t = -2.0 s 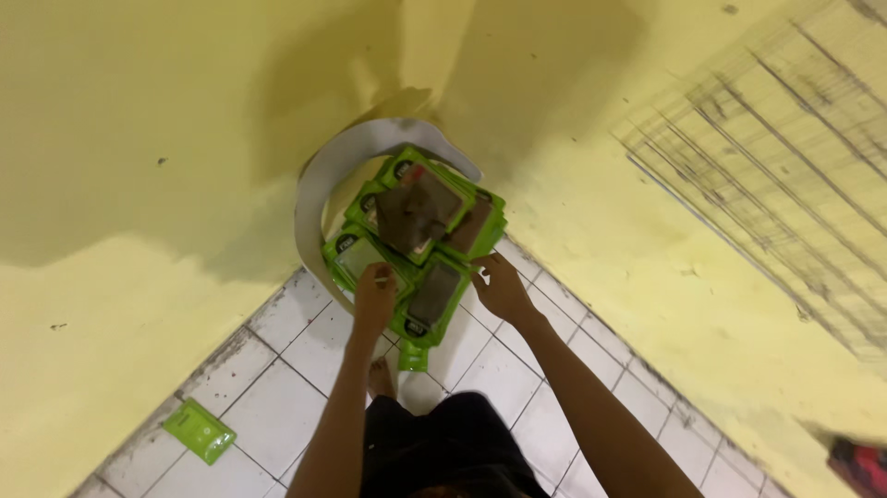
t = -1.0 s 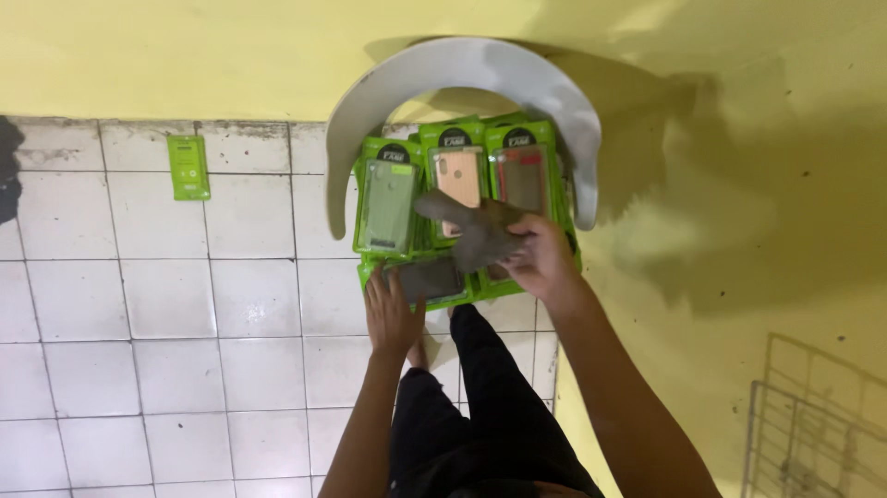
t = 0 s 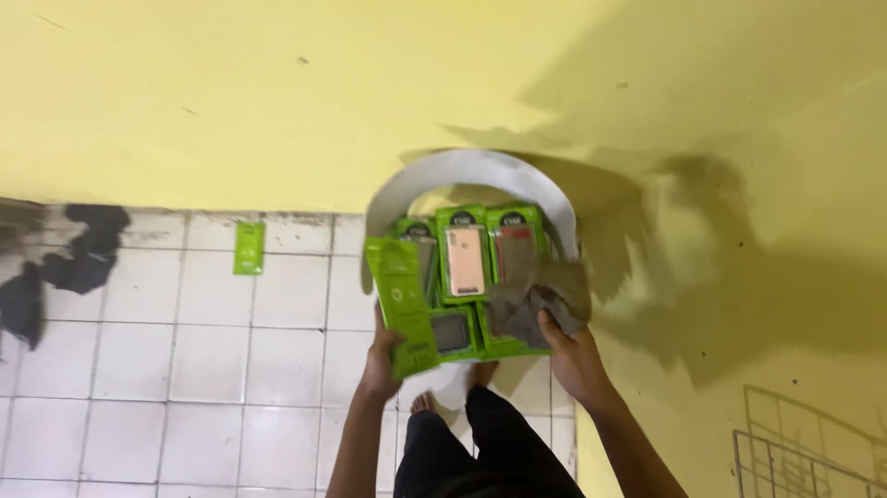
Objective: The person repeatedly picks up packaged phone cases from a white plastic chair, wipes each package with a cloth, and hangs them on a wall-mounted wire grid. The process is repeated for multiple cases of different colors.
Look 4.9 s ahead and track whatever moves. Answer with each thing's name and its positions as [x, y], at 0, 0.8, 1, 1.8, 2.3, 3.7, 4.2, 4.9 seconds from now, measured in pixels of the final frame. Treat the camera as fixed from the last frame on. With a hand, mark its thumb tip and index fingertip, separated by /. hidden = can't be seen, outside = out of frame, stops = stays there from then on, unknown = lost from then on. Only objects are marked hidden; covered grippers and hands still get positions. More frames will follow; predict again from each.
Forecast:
gray-brown cloth: [541, 302] [369, 384] [542, 337] [253, 435] [386, 412] [499, 337] [484, 280] [492, 311]
packaged pale green phone case: [402, 307] [358, 215] [403, 275] [330, 272] [287, 270] [415, 304] [427, 334] [368, 373]
left hand: [397, 338]/[385, 300] [295, 301]/[384, 247] [365, 337]/[316, 267] [308, 354]/[371, 285] [211, 282]/[274, 227] [396, 295]/[346, 273] [417, 321]/[405, 308] [342, 372]/[338, 352]
right hand: [541, 314]/[536, 295] [375, 443]/[393, 360] [490, 358]/[498, 309] [267, 492]/[264, 359] [414, 442]/[425, 368] [492, 330]/[512, 299] [498, 284]/[498, 275] [385, 319]/[392, 312]

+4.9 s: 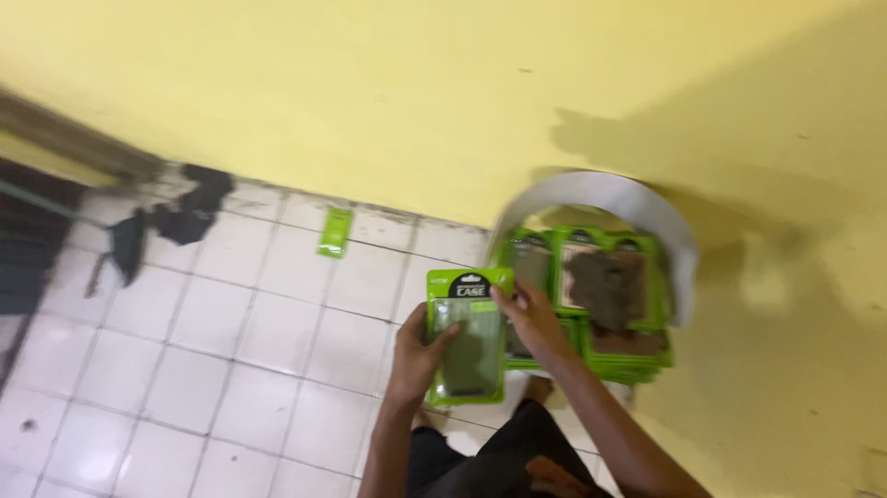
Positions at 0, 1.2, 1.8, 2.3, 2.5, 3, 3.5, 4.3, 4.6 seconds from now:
gray-brown cloth: [606, 286] [606, 286] [606, 286] [606, 286] [606, 286] [606, 286] [606, 286] [606, 286] [691, 253]
packaged pale green phone case: [466, 336] [21, 90] outside outside outside outside hidden hidden hidden
left hand: [457, 326]/[454, 308] outside outside outside outside [145, 207]/[160, 202] [355, 287]/[369, 283] [585, 275]/[588, 265] [593, 287]/[583, 268]
right hand: [498, 292]/[499, 290] outside outside outside outside [205, 280]/[212, 278] [451, 407]/[453, 404] [664, 305]/[677, 309] [667, 290]/[693, 286]

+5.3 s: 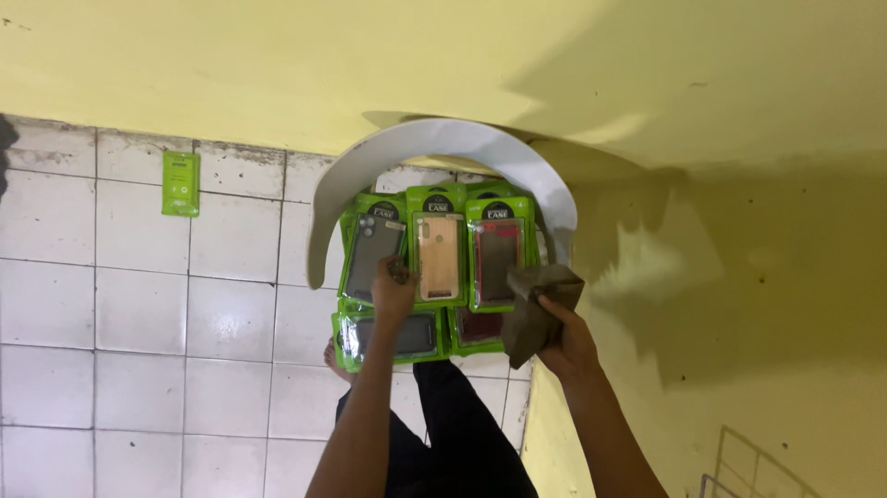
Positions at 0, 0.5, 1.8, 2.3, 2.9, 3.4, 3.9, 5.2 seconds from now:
gray-brown cloth: [538, 307] [509, 301] [375, 423] [259, 429] outside [440, 431] [450, 301] [447, 316]
packaged pink phone case: [438, 249] [418, 340] outside outside outside [323, 454] [381, 361] outside
left hand: [418, 277]/[399, 260] [383, 336]/[398, 300] [255, 441]/[320, 425] [201, 453]/[272, 382] [210, 447]/[242, 361] [326, 372]/[316, 342] [354, 330]/[357, 315] [123, 458]/[135, 417]
right hand: [544, 297]/[537, 282] [487, 343]/[518, 298] outside/[384, 421] outside/[204, 481] outside [430, 427]/[439, 415] [464, 300]/[462, 286] [194, 401]/[214, 376]

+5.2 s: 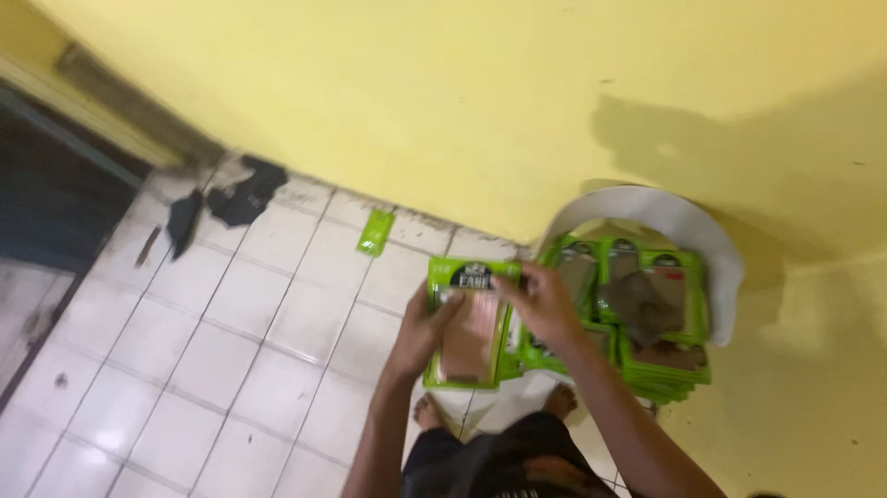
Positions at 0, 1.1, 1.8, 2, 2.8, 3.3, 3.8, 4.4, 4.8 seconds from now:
gray-brown cloth: [640, 304] [640, 304] [640, 304] [640, 304] [640, 304] [640, 304] [640, 304] [670, 294] [679, 300]
packaged pink phone case: [470, 324] outside outside outside outside hidden hidden hidden hidden
left hand: [458, 294]/[459, 278] outside outside outside outside [302, 183]/[322, 191] [482, 263]/[495, 270] [612, 278]/[610, 275] [616, 313]/[612, 306]
right hand: [496, 282]/[498, 278] outside outside outside outside [373, 267]/[393, 265] [551, 353]/[562, 350] [680, 326]/[697, 330] [700, 323]/[697, 325]

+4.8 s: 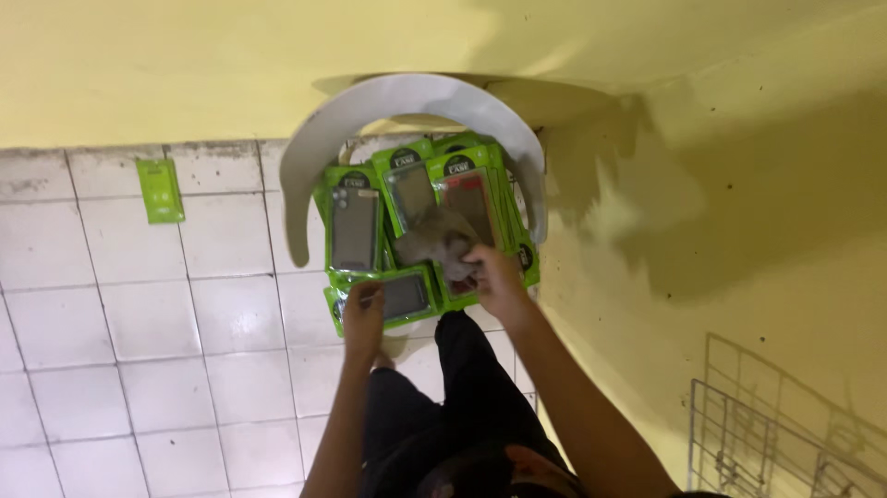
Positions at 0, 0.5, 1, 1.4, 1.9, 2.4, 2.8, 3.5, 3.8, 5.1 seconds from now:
gray-brown cloth: [438, 242] [617, 264] [595, 289] [556, 359] outside outside outside outside outside outside
packaged red-edged phone case: [467, 202] [455, 216] [445, 213] [494, 338] [334, 314] [331, 361] [342, 340] [374, 367] [280, 352] [391, 425]
left hand: [381, 291]/[378, 281] [508, 234]/[452, 214] [471, 251]/[440, 222] [487, 406]/[492, 323] outside/[317, 423] outside/[314, 477] outside [289, 465]/[279, 411] [128, 484]/[159, 426] [253, 450]/[335, 387]
right hand: [468, 254]/[471, 253] [663, 266]/[641, 242] [642, 284]/[621, 266] [527, 420]/[555, 343] outside outside outside outside/[448, 438] [556, 463]/[535, 409] outside

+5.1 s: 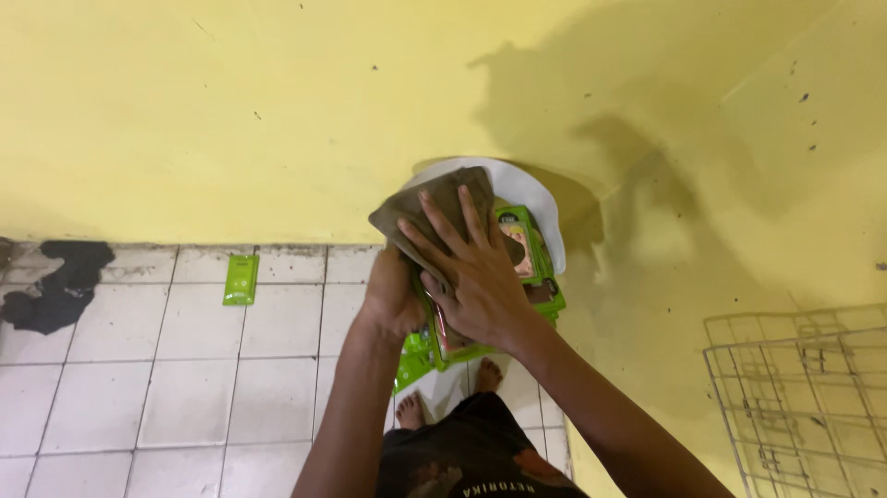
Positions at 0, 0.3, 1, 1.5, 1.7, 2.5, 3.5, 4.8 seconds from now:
gray-brown cloth: [434, 221] [435, 235] [484, 196] [502, 224] [517, 228] [517, 188] [436, 237] hidden
packaged red-edged phone case: [450, 311] [435, 256] [459, 202] [395, 215] [420, 246] [452, 265] [233, 312] outside
left hand: [402, 217]/[444, 204] [395, 210]/[437, 203] [432, 218]/[467, 195] [381, 208]/[402, 205] [415, 239]/[419, 243] [445, 261]/[448, 263] [200, 332]/[214, 315] outside
right hand: [411, 270]/[393, 222] [420, 307]/[402, 259] [460, 252]/[454, 211] [506, 239]/[507, 230] [504, 239]/[501, 230] [499, 232]/[491, 232] [257, 303]/[252, 298] outside

